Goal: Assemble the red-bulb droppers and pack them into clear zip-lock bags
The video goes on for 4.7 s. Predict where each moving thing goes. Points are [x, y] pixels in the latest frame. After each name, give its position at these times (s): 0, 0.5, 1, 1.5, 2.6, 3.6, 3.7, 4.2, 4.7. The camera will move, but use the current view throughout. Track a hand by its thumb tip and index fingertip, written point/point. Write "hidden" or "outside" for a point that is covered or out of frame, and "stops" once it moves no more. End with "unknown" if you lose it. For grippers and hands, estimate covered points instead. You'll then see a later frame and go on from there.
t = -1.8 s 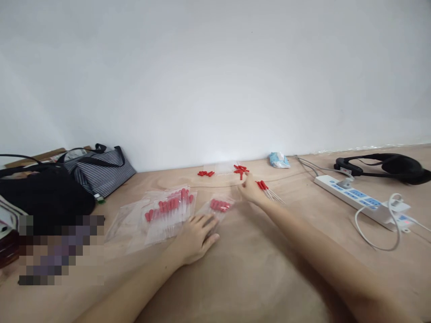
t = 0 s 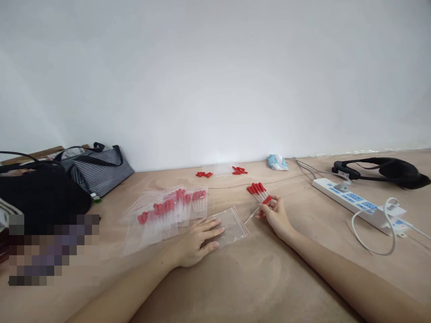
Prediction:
red-bulb dropper: [259, 208] [260, 207] [241, 218] [236, 221] [229, 233] stops
red-bulb dropper: hidden hidden hidden hidden [256, 191] [250, 212] [243, 215] [227, 226] [226, 225]
right hand: [258, 205]/[269, 198] [259, 202]/[270, 196] [248, 211]/[254, 209] [245, 211]/[249, 213] [253, 195]/[255, 198] [252, 203]/[259, 203] [247, 209]/[253, 208] [242, 211]/[241, 219] [252, 195]/[248, 192]

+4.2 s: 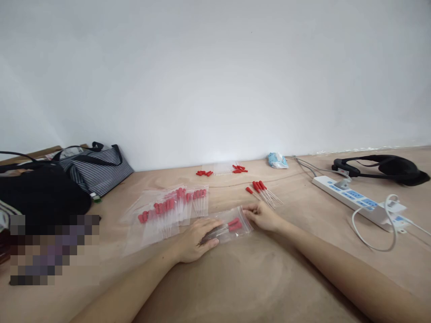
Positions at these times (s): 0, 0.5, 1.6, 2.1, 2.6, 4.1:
red-bulb dropper: hidden [255, 189] [260, 202] [255, 207] [238, 220] hidden
red-bulb dropper: [253, 194] [249, 191] [238, 207] [238, 207] [238, 207] [257, 215]
right hand: [243, 210]/[242, 217] [252, 193]/[249, 190] [257, 198]/[265, 199] [251, 206]/[258, 204] [241, 223]/[244, 226] [261, 202]/[262, 204]

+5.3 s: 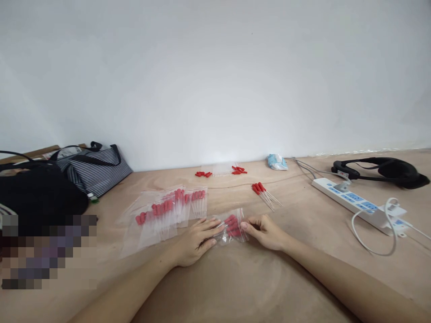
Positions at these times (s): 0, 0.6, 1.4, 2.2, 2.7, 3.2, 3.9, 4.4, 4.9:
clear zip-lock bag: [228, 227] [230, 226] [230, 226] [230, 226] [230, 225] [229, 224] [230, 226] [230, 215] [219, 202]
clear zip-lock bag: hidden hidden hidden hidden hidden [128, 215] [128, 215] [128, 215] [158, 228]
red-bulb dropper: hidden hidden [264, 186] [259, 205] [258, 204] [235, 220] hidden hidden hidden
left hand: [215, 241]/[227, 227] [213, 238]/[227, 230] [215, 240]/[230, 231] [215, 241]/[230, 232] [214, 240]/[230, 232] [213, 240]/[229, 233] [214, 243]/[231, 234] [165, 197]/[165, 194] unknown
right hand: [239, 231]/[244, 238] [248, 217]/[247, 210] [261, 185]/[264, 184] [258, 201]/[262, 195] [258, 202]/[261, 202] [240, 223]/[238, 221] [246, 213]/[241, 217] [246, 215]/[233, 214] [229, 196]/[218, 199]

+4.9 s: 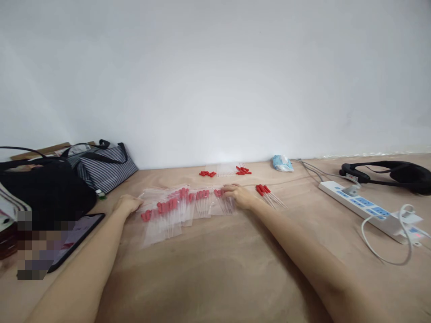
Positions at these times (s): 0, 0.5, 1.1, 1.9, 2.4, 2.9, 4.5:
clear zip-lock bag: [163, 226] [206, 247] [221, 237] [220, 236] [220, 236] [222, 236] [232, 233]
red-bulb dropper: hidden [266, 191] [261, 185] [241, 231] [237, 238] [227, 238] [234, 233]
right hand: [233, 197]/[222, 199] [262, 189]/[268, 193] [260, 183]/[259, 190] [246, 229]/[250, 226] [242, 242]/[247, 239] [237, 239]/[234, 241] unknown

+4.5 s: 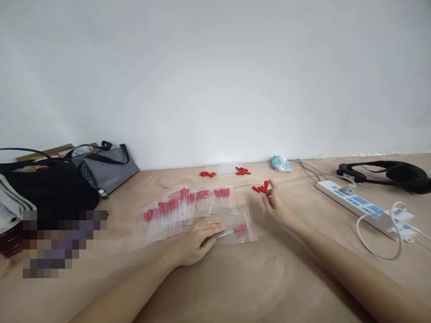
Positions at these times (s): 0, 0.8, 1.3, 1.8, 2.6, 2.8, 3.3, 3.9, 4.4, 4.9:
red-bulb dropper: hidden [245, 221] [243, 226] [235, 232] hidden hidden hidden hidden hidden hidden
red-bulb dropper: hidden [261, 192] [261, 192] [261, 192] [260, 192] [258, 195] [265, 203] [244, 224] [233, 227] hidden
left hand: [213, 241]/[226, 230] [217, 242]/[227, 225] [217, 243]/[226, 225] [217, 243]/[224, 224] [220, 254]/[234, 240] stops

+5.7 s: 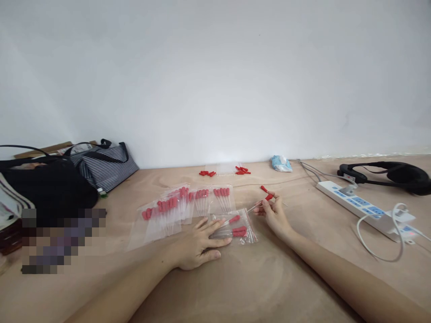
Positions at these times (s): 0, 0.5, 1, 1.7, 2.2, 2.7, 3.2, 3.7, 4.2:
clear zip-lock bag: [233, 228] [232, 228] [231, 228] [232, 228] [233, 228] [233, 228] [231, 226] [231, 232] [281, 236]
red-bulb dropper: [263, 202] [248, 215] [233, 223] hidden hidden hidden hidden hidden hidden
red-bulb dropper: [267, 192] [267, 192] [267, 192] [267, 185] [265, 201] [257, 207] [234, 217] hidden hidden
right hand: [263, 199]/[268, 195] [254, 208]/[255, 206] [246, 221]/[240, 224] [266, 183]/[263, 187] [265, 198]/[269, 194] [255, 204]/[261, 203] [240, 217]/[237, 220] [247, 220]/[246, 217] [289, 224]/[285, 220]

